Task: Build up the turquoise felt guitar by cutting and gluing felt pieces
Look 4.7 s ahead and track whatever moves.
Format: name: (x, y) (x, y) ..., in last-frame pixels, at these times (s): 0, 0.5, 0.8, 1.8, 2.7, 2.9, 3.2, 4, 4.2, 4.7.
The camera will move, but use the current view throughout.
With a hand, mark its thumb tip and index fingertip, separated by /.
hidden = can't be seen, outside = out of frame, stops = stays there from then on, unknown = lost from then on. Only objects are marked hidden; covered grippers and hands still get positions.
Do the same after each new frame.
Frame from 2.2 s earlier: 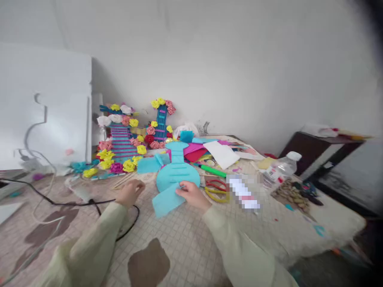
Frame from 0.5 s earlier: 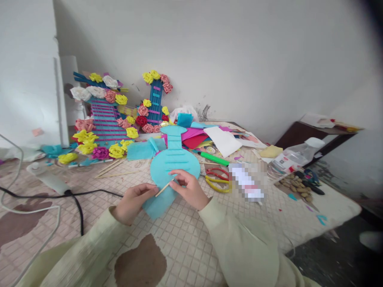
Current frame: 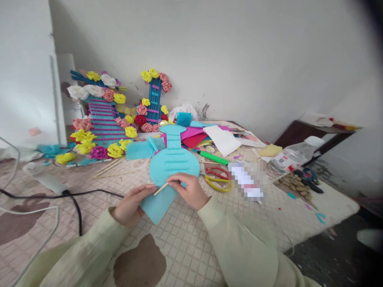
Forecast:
turquoise rectangular felt strip: (158, 203) (162, 195) (164, 204) (163, 206) (160, 208) stops
short wooden stick: (163, 187) (165, 177) (160, 184) (158, 186) (158, 185) (158, 185) (158, 185) (158, 186) stops
left hand: (159, 188)/(156, 191) (160, 187)/(158, 181) (162, 188)/(163, 184) (160, 189)/(163, 187) (158, 188)/(160, 184) (159, 187)/(161, 183) (159, 186)/(160, 188) (158, 185)/(153, 196) (157, 186)/(154, 196) (160, 188)/(159, 186)

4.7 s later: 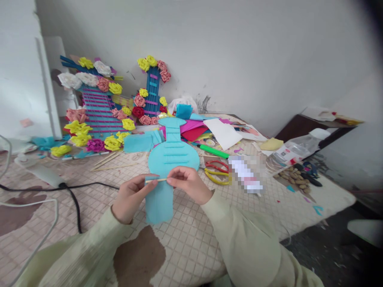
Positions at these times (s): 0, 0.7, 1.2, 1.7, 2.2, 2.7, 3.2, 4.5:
turquoise rectangular felt strip: (159, 202) (162, 201) (166, 200) (167, 201) (168, 199) (166, 199) (167, 203) (164, 200)

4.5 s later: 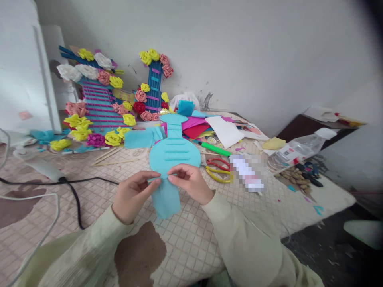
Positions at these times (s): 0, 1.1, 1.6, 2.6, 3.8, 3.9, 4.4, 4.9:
turquoise rectangular felt strip: (166, 197) (166, 195) (165, 192) (166, 196) (165, 202) (165, 203) (160, 196) (155, 193)
short wooden stick: (159, 178) (158, 179) (157, 178) (159, 179) (168, 166) (169, 166) (166, 171) (159, 209)
left hand: (161, 181)/(160, 176) (162, 182)/(159, 175) (160, 182)/(158, 176) (163, 182)/(160, 176) (158, 188)/(159, 181) (158, 192)/(159, 187) (154, 181)/(155, 181) (149, 180)/(151, 180)
right hand: (168, 178)/(168, 176) (168, 178)/(166, 176) (167, 178)/(166, 176) (167, 176)/(167, 179) (177, 162)/(174, 169) (178, 162)/(175, 168) (175, 168)/(172, 171) (170, 204)/(166, 205)

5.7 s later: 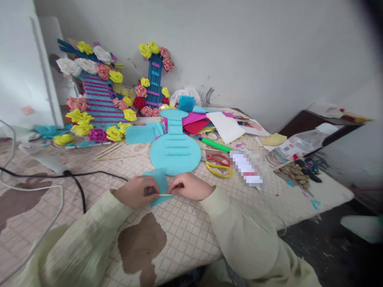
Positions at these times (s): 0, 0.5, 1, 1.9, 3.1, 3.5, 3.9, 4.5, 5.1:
turquoise rectangular felt strip: (158, 187) (157, 186) (157, 184) (158, 185) (157, 187) (157, 178) (153, 173) (156, 190) (159, 210)
short wooden stick: (163, 195) (160, 201) (162, 199) (163, 200) (162, 195) (171, 162) (168, 164) (168, 180) (160, 189)
left hand: (158, 194)/(157, 197) (156, 194)/(153, 201) (158, 200)/(155, 202) (157, 201)/(153, 204) (155, 177)/(155, 172) (150, 168)/(149, 164) (150, 180)/(142, 182) unknown
right hand: (174, 192)/(167, 196) (171, 196)/(169, 198) (173, 191)/(170, 193) (173, 195)/(171, 197) (172, 193)/(171, 194) (176, 169)/(176, 170) (173, 171)/(173, 173) (171, 185)/(172, 183) (169, 188)/(168, 189)

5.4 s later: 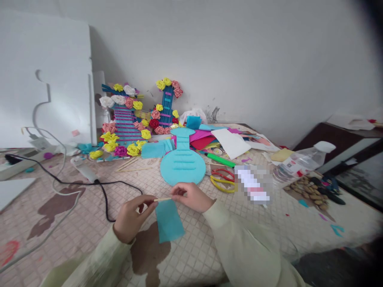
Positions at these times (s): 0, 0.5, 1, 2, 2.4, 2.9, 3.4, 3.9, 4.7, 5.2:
short wooden stick: (163, 199) (165, 197) (166, 197) (84, 232) (81, 233) (111, 220) (157, 166) (151, 178) (152, 189) (151, 190)
white hot glue gun: (84, 170) (84, 170) (84, 170) (80, 167) (80, 143) (185, 118) (197, 165) (188, 174) (184, 181) (183, 182)
left hand: (158, 204)/(158, 202) (164, 202)/(160, 186) (168, 205)/(160, 185) (84, 243)/(73, 223) (81, 244)/(73, 224) (109, 230)/(102, 204) (158, 175)/(155, 155) (152, 188)/(150, 162) (150, 204)/(154, 171) (149, 206)/(153, 172)
right hand: (171, 198)/(171, 197) (167, 203)/(167, 200) (168, 205)/(168, 202) (79, 187)/(95, 172) (70, 161)/(82, 156) (173, 130)/(174, 132) (194, 175)/(191, 181) (184, 189)/(184, 195) (182, 195)/(182, 202) (182, 196)/(183, 204)

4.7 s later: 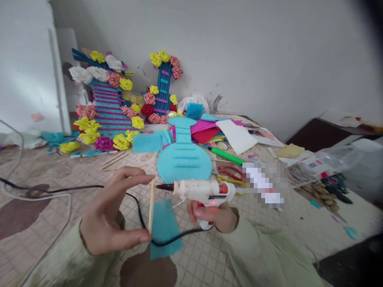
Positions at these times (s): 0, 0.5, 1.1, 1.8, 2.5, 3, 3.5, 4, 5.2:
short wooden stick: (151, 208) (151, 211) (151, 211) (151, 213) (151, 216) (150, 216) (149, 208) (149, 209) (147, 204)
white hot glue gun: (201, 194) (198, 196) (197, 196) (198, 196) (199, 194) (199, 193) (197, 198) (196, 198) (191, 201)
left hand: (150, 234)/(154, 179) (149, 239)/(153, 180) (148, 241)/(152, 181) (146, 248)/(154, 184) (145, 251)/(155, 185) (144, 250)/(155, 185) (147, 239)/(151, 180) (146, 243)/(152, 181) (145, 235)/(147, 176)
right hand: (195, 212)/(193, 218) (196, 214)/(195, 221) (195, 215)/(197, 221) (196, 216)/(200, 221) (195, 213)/(198, 218) (196, 213)/(198, 219) (195, 220)/(198, 224) (195, 220)/(197, 222) (193, 225)/(204, 227)

